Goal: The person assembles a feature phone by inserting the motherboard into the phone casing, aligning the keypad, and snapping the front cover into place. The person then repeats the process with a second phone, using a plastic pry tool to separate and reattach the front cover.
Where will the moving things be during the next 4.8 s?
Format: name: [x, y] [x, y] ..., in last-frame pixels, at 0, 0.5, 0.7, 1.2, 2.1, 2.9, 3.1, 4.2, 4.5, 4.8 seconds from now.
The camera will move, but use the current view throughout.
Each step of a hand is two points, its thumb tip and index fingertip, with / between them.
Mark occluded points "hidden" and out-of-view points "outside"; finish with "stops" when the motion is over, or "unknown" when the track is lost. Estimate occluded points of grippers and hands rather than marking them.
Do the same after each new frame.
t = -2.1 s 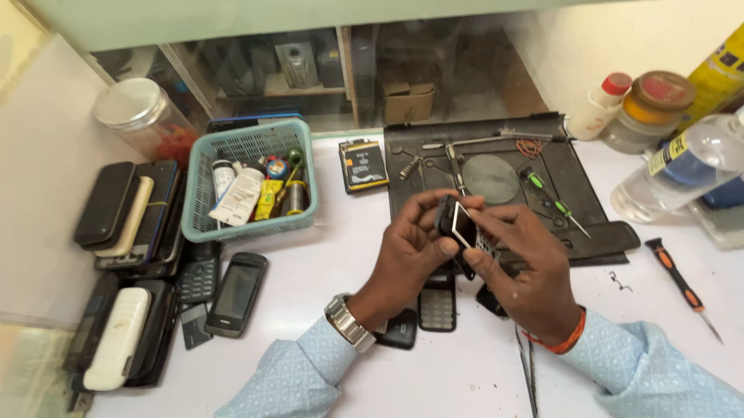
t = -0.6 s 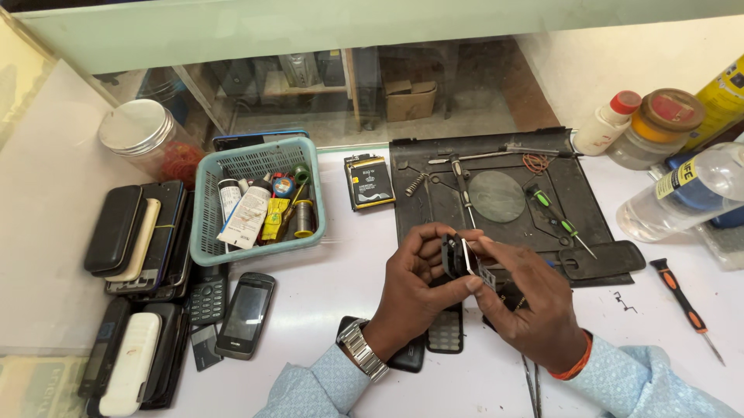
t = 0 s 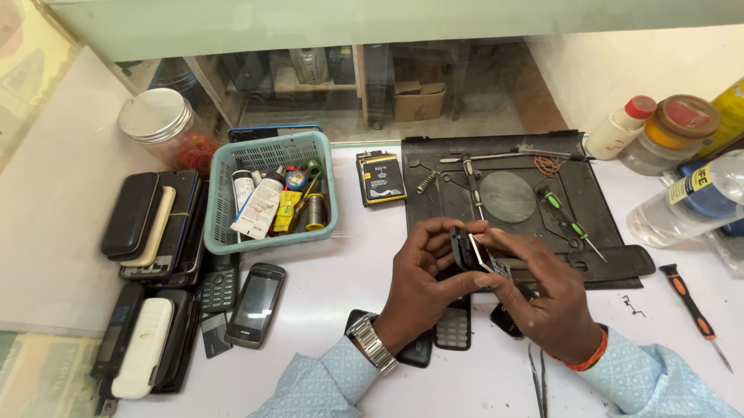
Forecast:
phone motherboard with screen: [485, 258] [487, 258] [490, 255] [489, 262] [537, 262] [580, 260] [583, 264] [616, 259] stops
black phone casing: [463, 252] [468, 253] [469, 253] [472, 259] [509, 250] [562, 248] [566, 251] [597, 244] [594, 246] [602, 244]
left hand: [485, 277]/[462, 227] [492, 282]/[470, 228] [494, 282]/[472, 227] [496, 292]/[474, 236] [532, 279]/[517, 219] [560, 248]/[560, 212] [576, 258]/[578, 219] [615, 267]/[606, 212] [604, 265]/[590, 222] [596, 263]/[583, 229]
right hand: [486, 281]/[497, 233] [494, 281]/[501, 230] [500, 278]/[504, 229] [496, 290]/[509, 240] [527, 291]/[531, 253] [592, 267]/[605, 223] [595, 256]/[591, 211] [614, 248]/[601, 218] [610, 248]/[595, 226] [611, 260]/[605, 227]

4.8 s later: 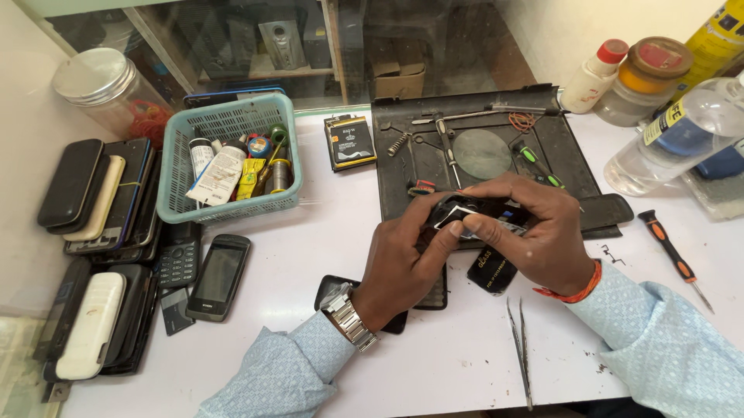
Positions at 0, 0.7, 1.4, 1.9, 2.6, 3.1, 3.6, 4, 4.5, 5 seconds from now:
phone motherboard with screen: [477, 221] [459, 208] [468, 221] [477, 244] [477, 261] [471, 245] [472, 245] [472, 246] [468, 230] [477, 220]
black phone casing: [465, 210] [450, 196] [469, 211] [477, 231] [475, 246] [468, 232] [470, 230] [468, 231] [463, 223] [447, 210]
left hand: [458, 226]/[453, 199] [435, 217]/[428, 192] [448, 227]/[447, 201] [445, 245]/[453, 217] [443, 253]/[457, 225] [460, 257]/[453, 217] [453, 252]/[451, 214] [447, 251]/[449, 213] [457, 248]/[451, 216] [458, 233]/[457, 217]
right hand: [470, 223]/[468, 195] [460, 234]/[493, 182] [469, 230]/[483, 213] [475, 242]/[492, 237] [477, 259]/[495, 258] [468, 252]/[486, 232] [472, 249]/[491, 243] [471, 248]/[490, 245] [467, 239]/[485, 223] [457, 239]/[474, 198]

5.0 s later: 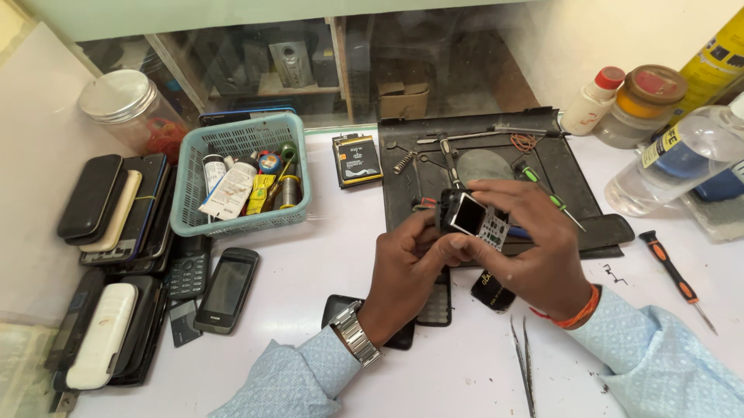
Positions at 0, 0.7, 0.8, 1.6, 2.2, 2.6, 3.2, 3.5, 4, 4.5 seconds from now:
phone motherboard with screen: [480, 222] [474, 224] [475, 224] [491, 237] [492, 229] [488, 231] [486, 232] [483, 235] [477, 237] [471, 232]
black phone casing: [449, 212] [453, 221] [454, 221] [453, 242] [437, 236] [430, 234] [424, 224] [421, 224] [421, 218] [418, 215]
left hand: [460, 236]/[459, 221] [463, 246]/[455, 207] [463, 247]/[456, 206] [438, 228]/[456, 211] [468, 243]/[460, 223] [462, 237]/[451, 218] [454, 232]/[447, 211] [451, 228]/[444, 209] [448, 218]/[442, 202] [444, 213]/[440, 200]
right hand: [458, 241]/[478, 199] [479, 244]/[470, 212] [482, 244]/[470, 212] [508, 232]/[477, 217] [510, 223]/[480, 212] [503, 224]/[475, 214] [502, 225]/[477, 212] [497, 228]/[471, 211] [489, 228]/[462, 212] [472, 237]/[462, 212]

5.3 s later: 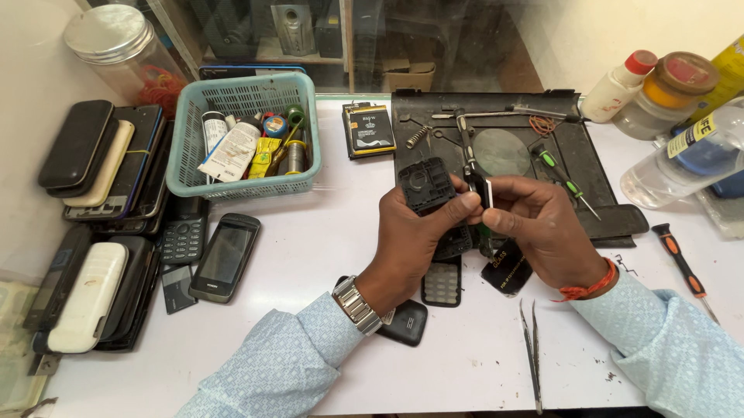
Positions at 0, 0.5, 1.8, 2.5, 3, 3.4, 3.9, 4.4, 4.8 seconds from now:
right hand: [488, 217]/[473, 189] [498, 214]/[472, 190] [498, 215]/[471, 199] [498, 207]/[474, 188] [497, 208]/[469, 191] [498, 208]/[468, 191] [504, 202]/[471, 191] [490, 204]/[477, 194] [487, 201]/[476, 198]

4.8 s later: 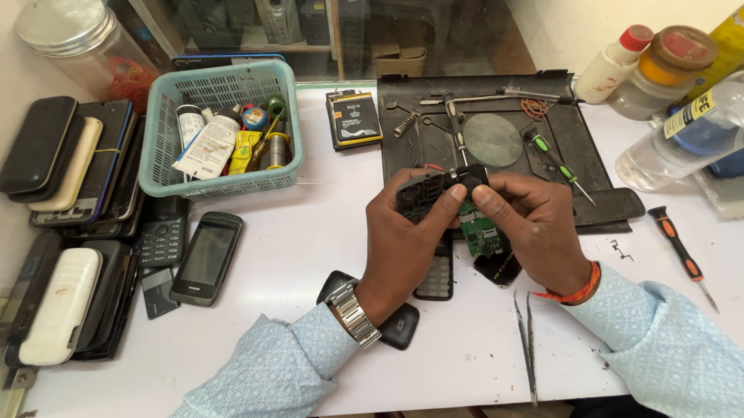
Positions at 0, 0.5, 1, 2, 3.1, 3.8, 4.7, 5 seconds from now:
phone motherboard with screen: [478, 214] [474, 215] [477, 217] [471, 203] [475, 207] [472, 210] [467, 205] [463, 209]
black phone casing: [421, 197] [418, 198] [420, 205] [457, 204] [447, 198] stops
left hand: [459, 194]/[450, 185] [458, 194]/[451, 187] [439, 187]/[449, 183] [478, 231]/[469, 174] [452, 212]/[456, 170] [453, 213]/[453, 169] [449, 217]/[443, 178] [452, 215]/[445, 180]
right hand: [479, 196]/[467, 192] [477, 194]/[468, 190] [480, 193]/[475, 186] [476, 220]/[482, 186] [463, 222]/[469, 186] [460, 226]/[465, 196] [461, 221]/[468, 187] [459, 224]/[467, 189]

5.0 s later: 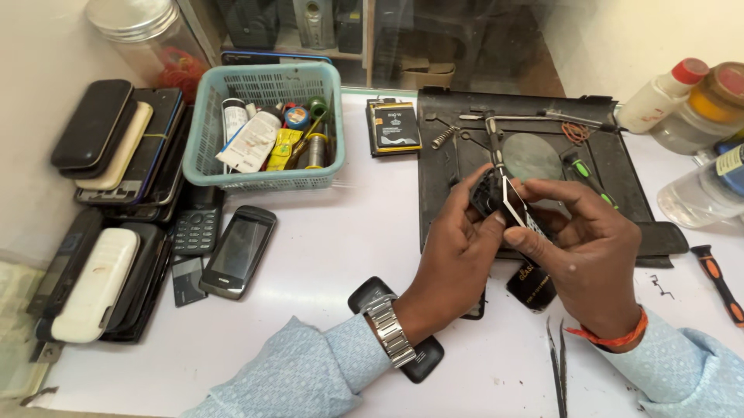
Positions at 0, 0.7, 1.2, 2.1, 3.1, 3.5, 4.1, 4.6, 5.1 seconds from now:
phone motherboard with screen: [518, 210] [516, 220] [518, 221] [512, 227] [513, 229] [509, 227] [519, 225] [524, 221] [535, 221]
black phone casing: [489, 195] [487, 205] [492, 210] [489, 208] [488, 208] [487, 207] [496, 204] [505, 203] [520, 209]
left hand: [502, 218]/[494, 169] [496, 218]/[495, 183] [498, 234]/[503, 184] [500, 223]/[499, 186] [497, 219]/[500, 199] [492, 214]/[499, 199] [504, 216]/[511, 207] [519, 225]/[527, 192] [529, 236]/[529, 184]
right hand: [511, 230]/[526, 182] [510, 238]/[522, 193] [510, 240]/[518, 203] [507, 243]/[516, 211] [506, 257]/[518, 208] [512, 246]/[521, 205] [512, 245]/[527, 205] [517, 245]/[534, 207] [525, 247]/[550, 204]

